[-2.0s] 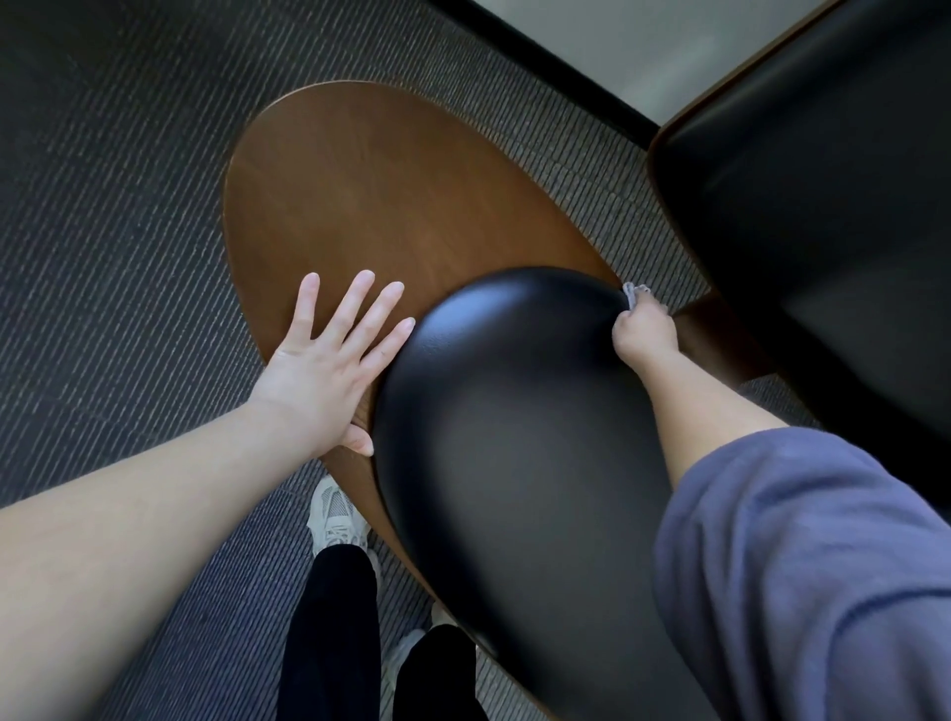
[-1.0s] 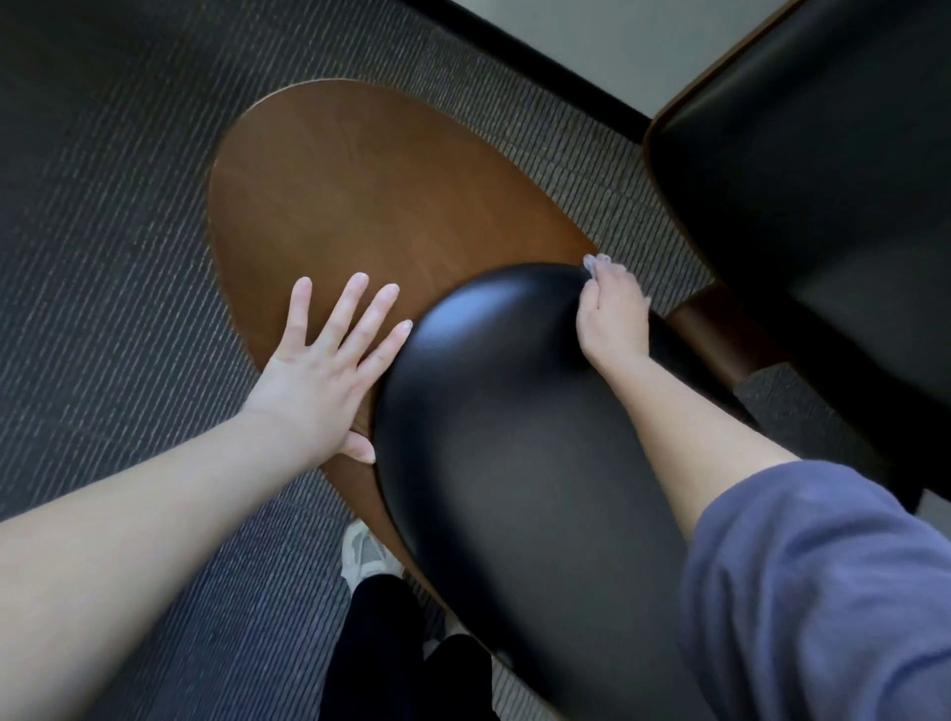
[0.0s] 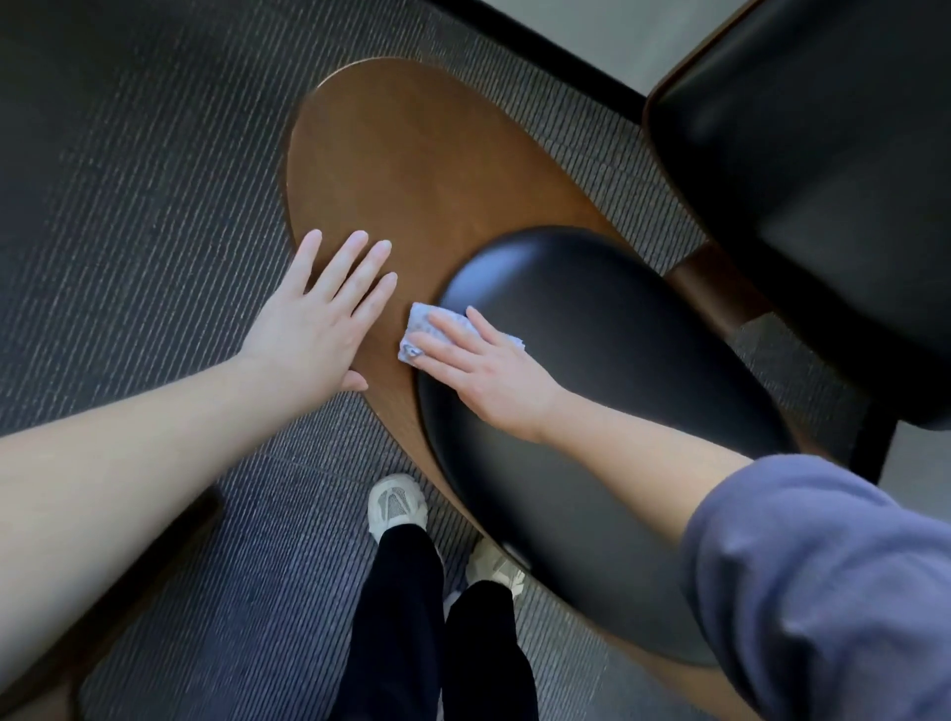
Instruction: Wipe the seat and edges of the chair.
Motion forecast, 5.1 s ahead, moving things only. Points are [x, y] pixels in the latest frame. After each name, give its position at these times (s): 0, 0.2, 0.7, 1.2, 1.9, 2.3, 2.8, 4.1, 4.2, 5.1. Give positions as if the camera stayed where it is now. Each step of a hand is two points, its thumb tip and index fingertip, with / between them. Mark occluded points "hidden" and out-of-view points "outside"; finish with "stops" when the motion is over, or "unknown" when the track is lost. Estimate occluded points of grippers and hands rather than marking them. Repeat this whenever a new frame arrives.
folded pale blue patterned cloth: [441, 336] [442, 395] [473, 474] [483, 406] [562, 264] [633, 253] [581, 244] [471, 314] [466, 378] [575, 298]
left hand: [378, 373]/[391, 260] [368, 369]/[392, 265] [396, 385]/[406, 294] [416, 387]/[420, 290] [445, 399]/[427, 271] [448, 394]/[423, 269] [454, 389]/[421, 264] [405, 387]/[422, 282] [403, 388]/[421, 282] [447, 387]/[506, 248]
right hand: [461, 371]/[420, 348] [464, 420]/[420, 407] [499, 494]/[462, 498] [505, 448]/[470, 414] [542, 304]/[540, 248] [622, 279]/[628, 240] [581, 293]/[556, 237] [499, 348]/[464, 324] [496, 405]/[454, 388] [589, 342]/[560, 294]

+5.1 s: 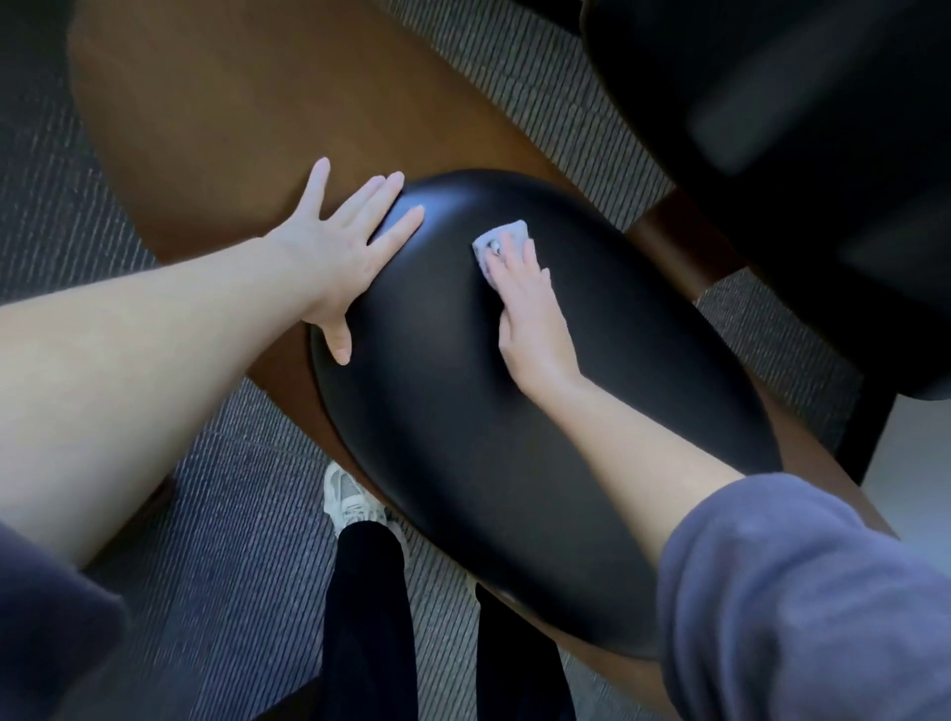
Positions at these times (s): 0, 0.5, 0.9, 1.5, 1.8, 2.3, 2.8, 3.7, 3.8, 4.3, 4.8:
folded pale blue patterned cloth: [505, 254] [591, 234] [608, 223] [497, 235] [516, 220] [470, 266] [413, 358] [396, 431] [408, 447] [446, 412] [481, 322]
left hand: [349, 360]/[409, 195] [356, 367]/[408, 189] [362, 363]/[407, 183] [366, 359]/[406, 181] [365, 362]/[408, 181] [360, 369]/[415, 193] [353, 362]/[409, 216] [355, 375]/[383, 246] [353, 375]/[382, 244] [371, 395]/[407, 227] [385, 401]/[408, 221]
right hand: [523, 306]/[488, 250] [587, 285]/[567, 217] [608, 257]/[603, 210] [518, 295]/[479, 232] [525, 279]/[494, 209] [480, 317]/[458, 259] [444, 399]/[396, 366] [427, 457]/[381, 446] [440, 469]/[390, 459] [485, 459]/[427, 415] [518, 367]/[465, 323]

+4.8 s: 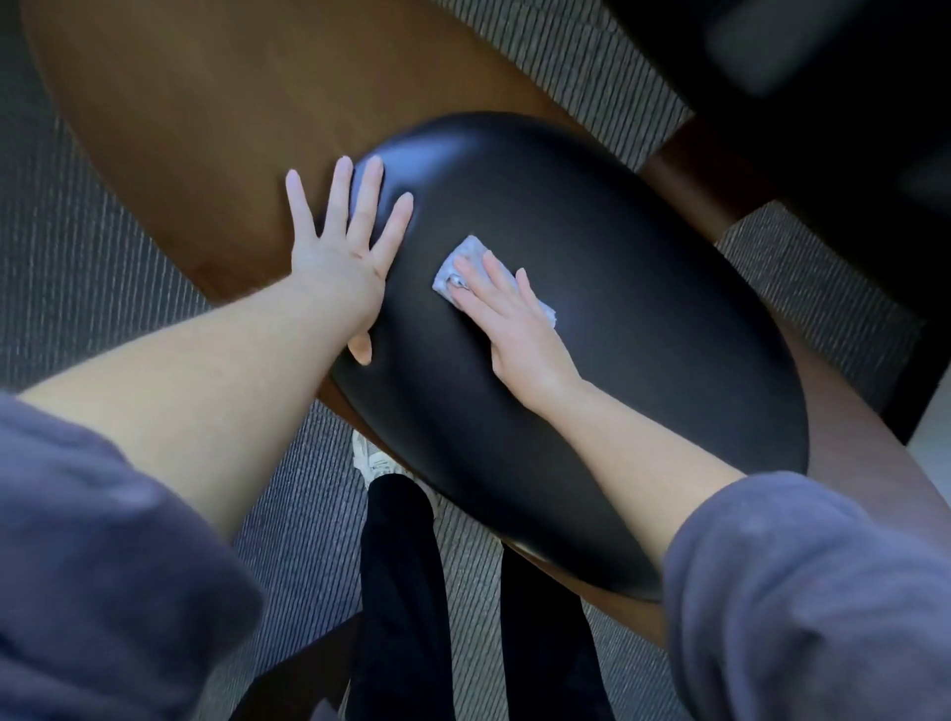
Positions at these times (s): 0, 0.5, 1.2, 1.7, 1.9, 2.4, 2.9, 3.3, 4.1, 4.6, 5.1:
folded pale blue patterned cloth: [478, 279] [576, 202] [607, 177] [572, 195] [530, 231] [476, 334] [484, 338] [433, 408] [464, 484] [477, 387] [575, 257]
left hand: [385, 363]/[390, 178] [384, 361]/[384, 175] [384, 360]/[383, 177] [379, 365]/[383, 181] [381, 368]/[388, 183] [376, 369]/[397, 187] [368, 357]/[406, 208] [365, 350]/[394, 237] [390, 380]/[397, 270] [400, 387]/[414, 256] [458, 395]/[440, 232]
right hand: [518, 323]/[462, 281] [553, 246]/[564, 186] [563, 208]/[598, 157] [532, 236]/[561, 175] [490, 288]/[510, 218] [468, 396]/[460, 334] [461, 392]/[462, 333] [438, 460]/[416, 416] [475, 541]/[440, 489] [462, 440]/[458, 380] [545, 299]/[560, 242]

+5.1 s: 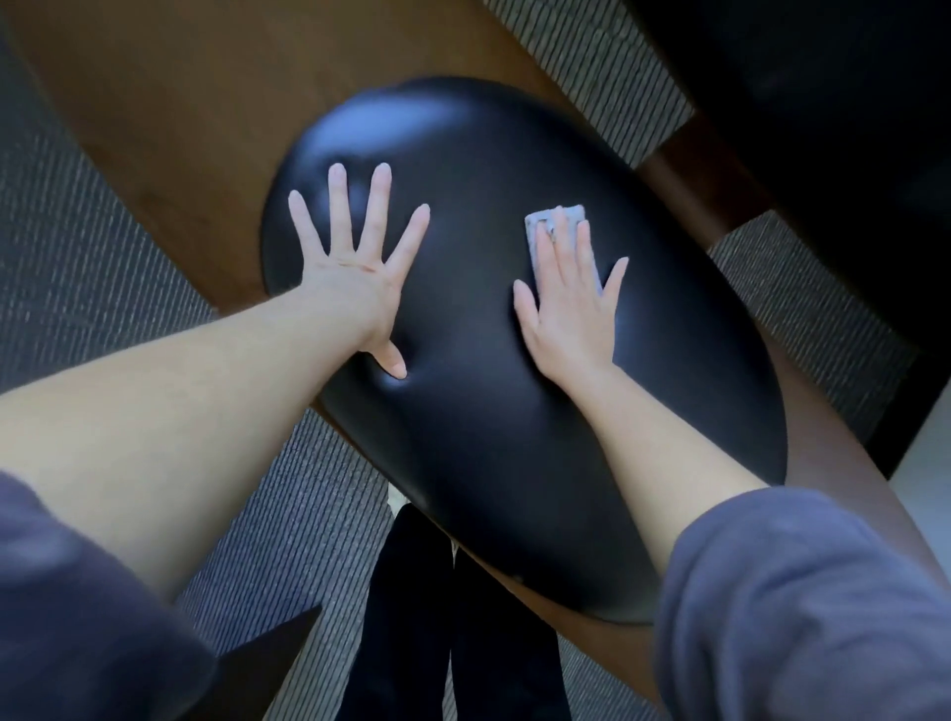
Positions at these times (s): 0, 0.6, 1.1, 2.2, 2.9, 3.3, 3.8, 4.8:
folded pale blue patterned cloth: [559, 242] [605, 162] [661, 202] [549, 328] [519, 452] [450, 447] [445, 478] [464, 500]
left hand: [418, 375]/[414, 193] [418, 372]/[405, 187] [420, 372]/[403, 190] [421, 377]/[415, 195] [414, 368]/[412, 233] [407, 376]/[405, 257] stops
right hand: [523, 284]/[545, 225] [578, 191]/[603, 144] [640, 211]/[667, 185] [507, 374]/[529, 312] [477, 500]/[501, 439] [432, 511]/[428, 448] [459, 525]/[423, 480] [482, 556]/[446, 508]

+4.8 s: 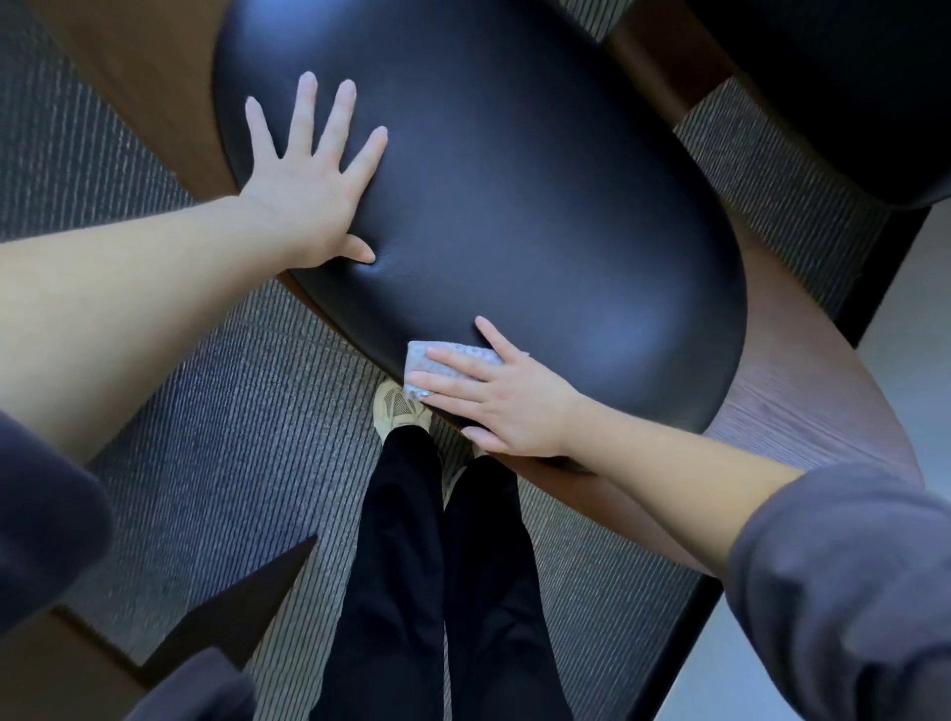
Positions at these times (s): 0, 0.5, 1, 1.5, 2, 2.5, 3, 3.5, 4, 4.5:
folded pale blue patterned cloth: [446, 372] [501, 398] [515, 280] [593, 153] [628, 118] [655, 149] [658, 143] [613, 163] [547, 275] [546, 347]
left hand: [377, 247]/[373, 119] [411, 271]/[396, 144] [418, 290]/[410, 146] [499, 248]/[520, 96] [497, 250]/[525, 91] [493, 250]/[524, 92] [491, 251]/[523, 92] [492, 251]/[521, 93] [505, 232]/[493, 113] [467, 301]/[467, 210]
right hand: [467, 422]/[429, 382] [522, 445]/[477, 405] [491, 337]/[490, 274] [554, 192]/[583, 133] [587, 144]/[620, 91] [616, 178]/[648, 128] [615, 166]/[649, 119] [571, 199]/[597, 140] [515, 325]/[523, 267] [523, 403]/[523, 347]

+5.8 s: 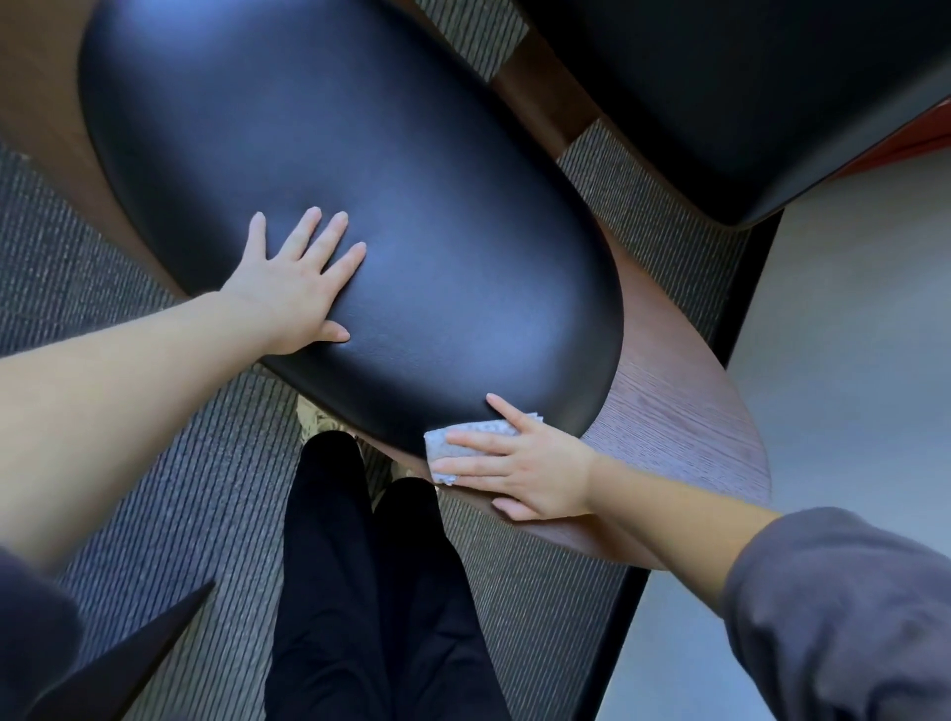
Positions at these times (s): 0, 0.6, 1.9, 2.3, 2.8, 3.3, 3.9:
folded pale blue patterned cloth: [468, 450] [490, 333] [533, 137] [580, 192] [589, 245] [519, 341] [442, 388]
left hand: [356, 325]/[356, 234] [387, 334]/[375, 229] [443, 315]/[452, 183] [446, 315]/[454, 179] [449, 316]/[460, 178] [416, 351]/[440, 239] [362, 360]/[414, 277]
right hand: [495, 491]/[451, 462] [468, 377]/[469, 323] [513, 137]/[531, 120] [562, 197]/[581, 179] [550, 265]/[574, 226] [492, 390]/[496, 336] [396, 431]/[425, 375]

